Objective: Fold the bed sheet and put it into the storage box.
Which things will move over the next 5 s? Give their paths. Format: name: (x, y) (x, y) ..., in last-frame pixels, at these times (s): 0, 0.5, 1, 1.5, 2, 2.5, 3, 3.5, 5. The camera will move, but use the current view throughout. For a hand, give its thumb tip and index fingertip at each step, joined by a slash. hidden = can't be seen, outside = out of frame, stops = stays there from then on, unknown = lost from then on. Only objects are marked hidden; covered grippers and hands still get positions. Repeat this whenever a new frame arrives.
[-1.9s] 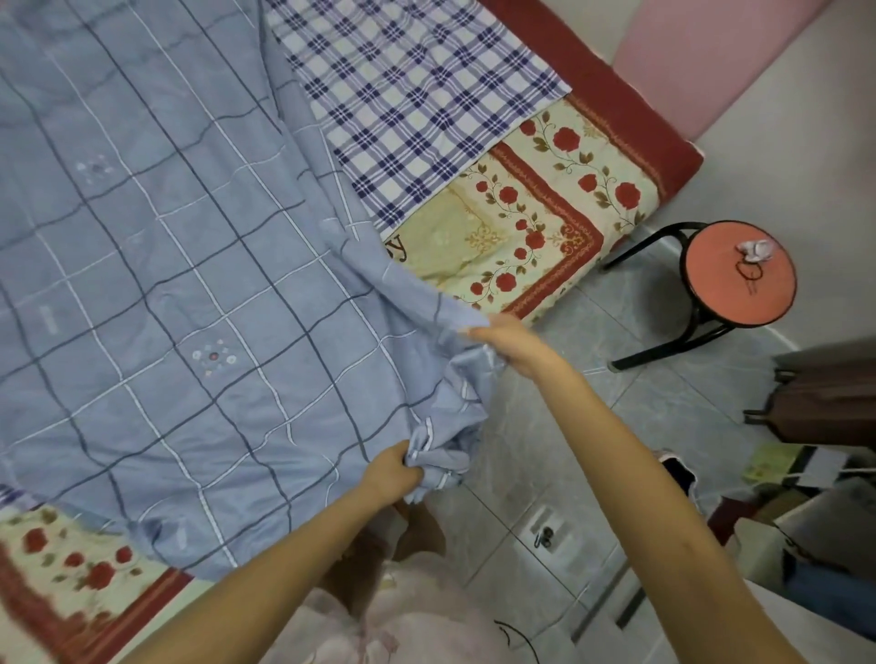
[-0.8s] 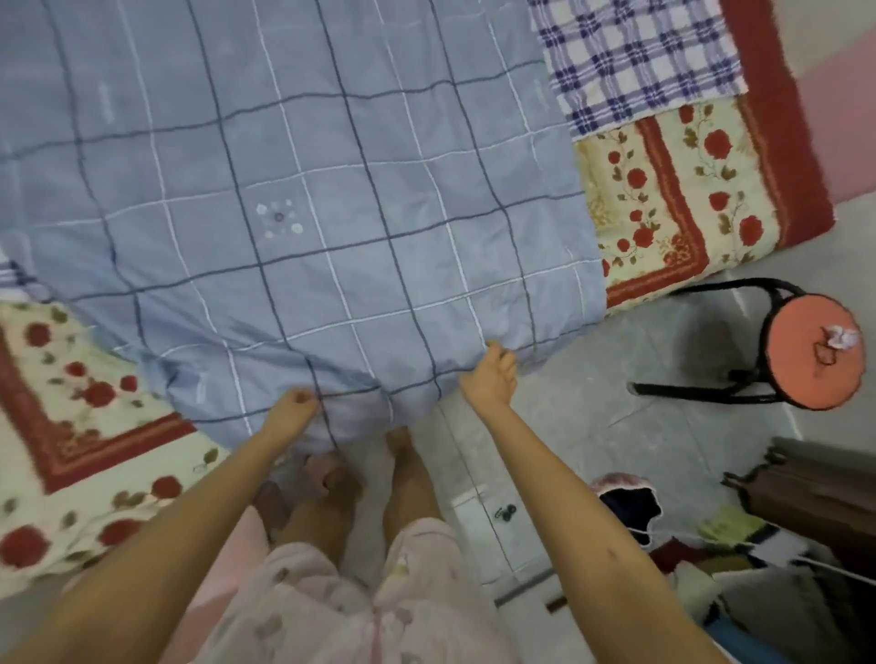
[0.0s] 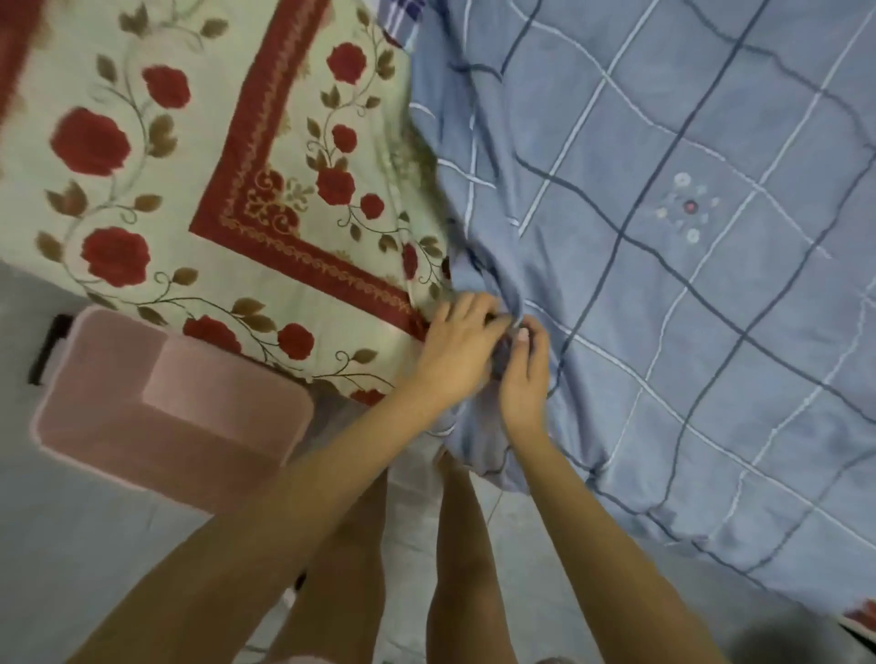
blue checked bed sheet: (671, 253) (677, 231) (643, 239) (566, 253) (571, 301) (594, 334) (592, 358) (521, 359) (471, 221)
left hand: (493, 345)/(506, 320) (460, 327)/(444, 300) (413, 368)/(405, 347) (376, 420)/(383, 382) (349, 421)/(355, 398) (369, 434)/(373, 423) (316, 495)/(319, 489) (174, 521)/(158, 554) (232, 276)/(223, 278)
right hand: (519, 329)/(510, 317) (506, 327)/(503, 320) (460, 313)/(442, 342) (421, 307)/(429, 299) (339, 450)/(387, 412) (369, 469)/(359, 456) (426, 457)/(433, 417) (426, 462)/(452, 402) (316, 112)/(314, 111)

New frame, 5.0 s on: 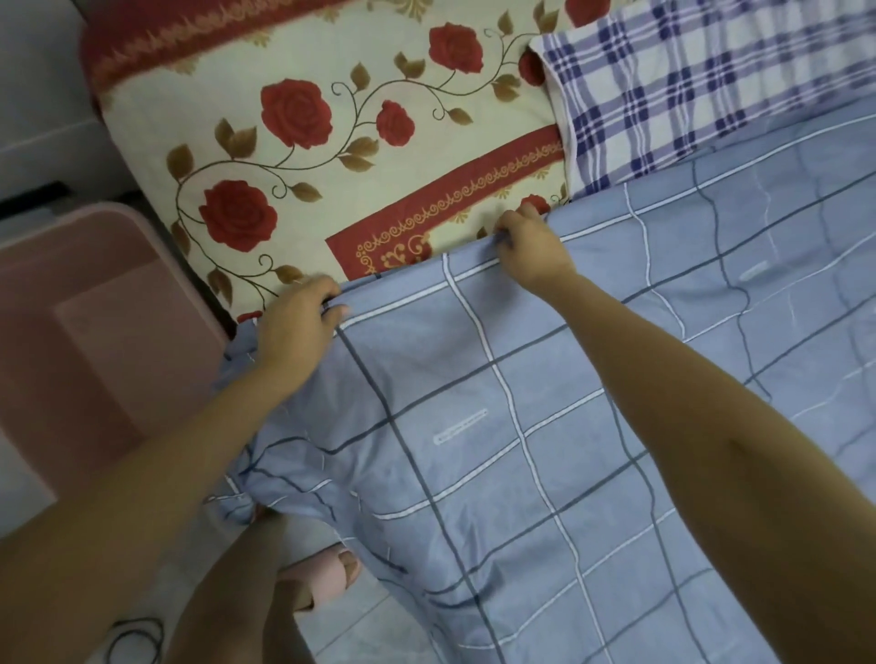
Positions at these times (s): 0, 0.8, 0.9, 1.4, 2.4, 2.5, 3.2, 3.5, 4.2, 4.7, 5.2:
blue checked bed sheet: (589, 411) (550, 415) (549, 422) (530, 430) (655, 328) (671, 341) (687, 365) (676, 359) (672, 361) (664, 338) (608, 330)
left hand: (343, 305)/(331, 300) (329, 354)/(273, 339) (299, 361)/(260, 360) (241, 317)/(220, 329) (501, 266)/(487, 222) (521, 248)/(513, 228) (584, 192)/(580, 198) (573, 192)/(563, 198) (557, 167)/(551, 172) (517, 216)/(500, 216) (504, 199)/(493, 208)
right hand: (509, 237)/(501, 231) (409, 268)/(420, 256) (392, 273)/(403, 266) (367, 290)/(377, 273) (616, 316)/(640, 311) (614, 321)/(634, 311) (620, 327)/(633, 320) (618, 328)/(635, 320) (620, 326)/(634, 315) (625, 262)/(631, 227) (592, 199)/(589, 190)

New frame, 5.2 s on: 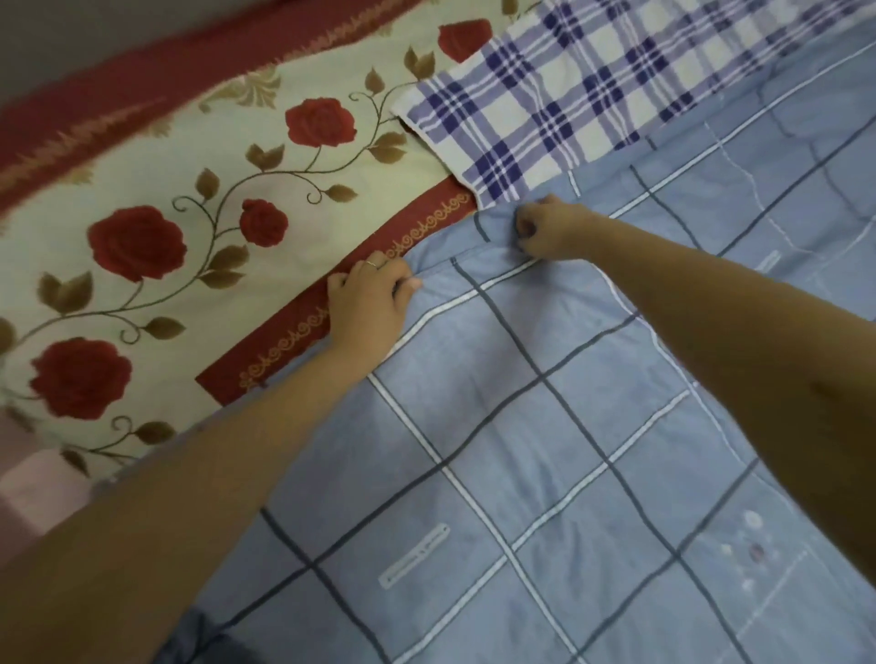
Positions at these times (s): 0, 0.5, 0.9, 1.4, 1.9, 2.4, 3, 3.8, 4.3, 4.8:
blue checked bed sheet: (589, 397) (563, 381) (567, 381) (660, 343) (725, 268) (734, 251) (741, 244) (733, 256) (735, 249) (722, 256)
left hand: (411, 272)/(403, 284) (395, 252)/(381, 270) (386, 246)/(372, 256) (447, 216)/(426, 225) (553, 105)/(541, 74) (551, 110)/(539, 78) stops
right hand: (529, 240)/(525, 229) (499, 204)/(502, 205) (495, 211)/(492, 192) (613, 215)/(646, 199) (638, 173)/(643, 148) (653, 154)/(656, 150) (685, 107)/(670, 105) (725, 102)/(719, 125) (736, 75)/(730, 102) (747, 71)/(761, 82)

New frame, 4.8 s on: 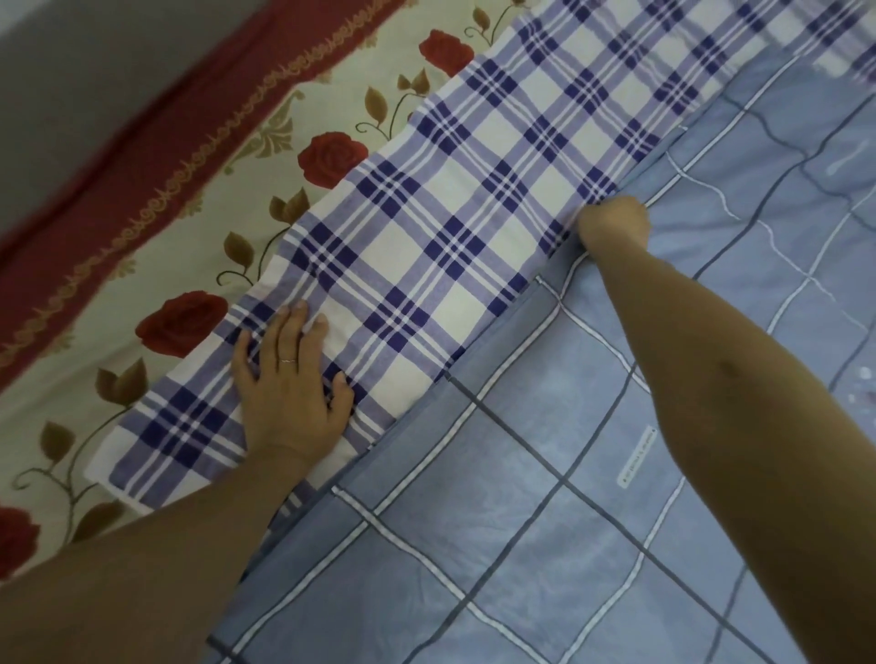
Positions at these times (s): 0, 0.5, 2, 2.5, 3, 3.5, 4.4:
blue checked bed sheet: (609, 438) (607, 434) outside outside outside outside outside
left hand: (333, 370)/(312, 320) (333, 368)/(310, 317) outside outside outside outside outside
right hand: (595, 206)/(618, 207) (601, 202)/(592, 209) outside/(272, 642) outside outside outside outside

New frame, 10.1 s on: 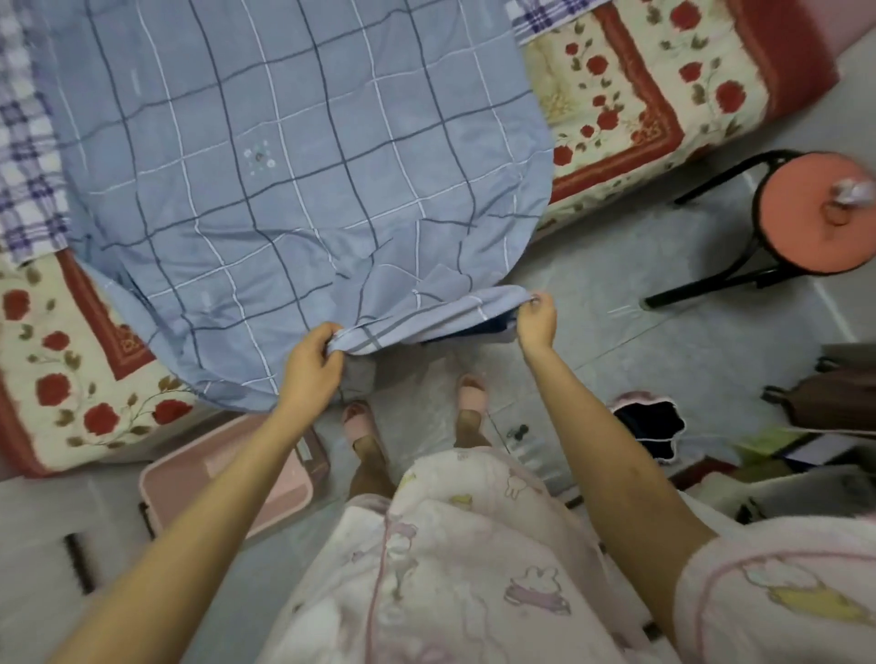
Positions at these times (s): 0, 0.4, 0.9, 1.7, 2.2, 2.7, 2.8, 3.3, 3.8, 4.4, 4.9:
blue checked bed sheet: (294, 164) (305, 163) (294, 152) (272, 163) (285, 133) (284, 130) (284, 130) (289, 127) (294, 126) (280, 153) (272, 180)
left hand: (337, 346)/(346, 346) (357, 352)/(365, 340) (324, 323)/(334, 306) (485, 307)/(514, 335) (473, 322)/(486, 327) (482, 325)/(485, 313) (470, 318)/(474, 304) (441, 279)/(452, 276) (415, 311)/(426, 322) (478, 296)/(457, 277) (523, 258)/(509, 234)
right hand: (529, 306)/(521, 303) (616, 287)/(609, 284) (583, 291)/(590, 270) (601, 213)/(556, 195) (599, 229)/(583, 226) (592, 225)/(566, 222) (605, 197)/(586, 189) (622, 165)/(608, 158) (634, 133)/(604, 125) (554, 183)/(513, 172) (567, 212)/(532, 190)

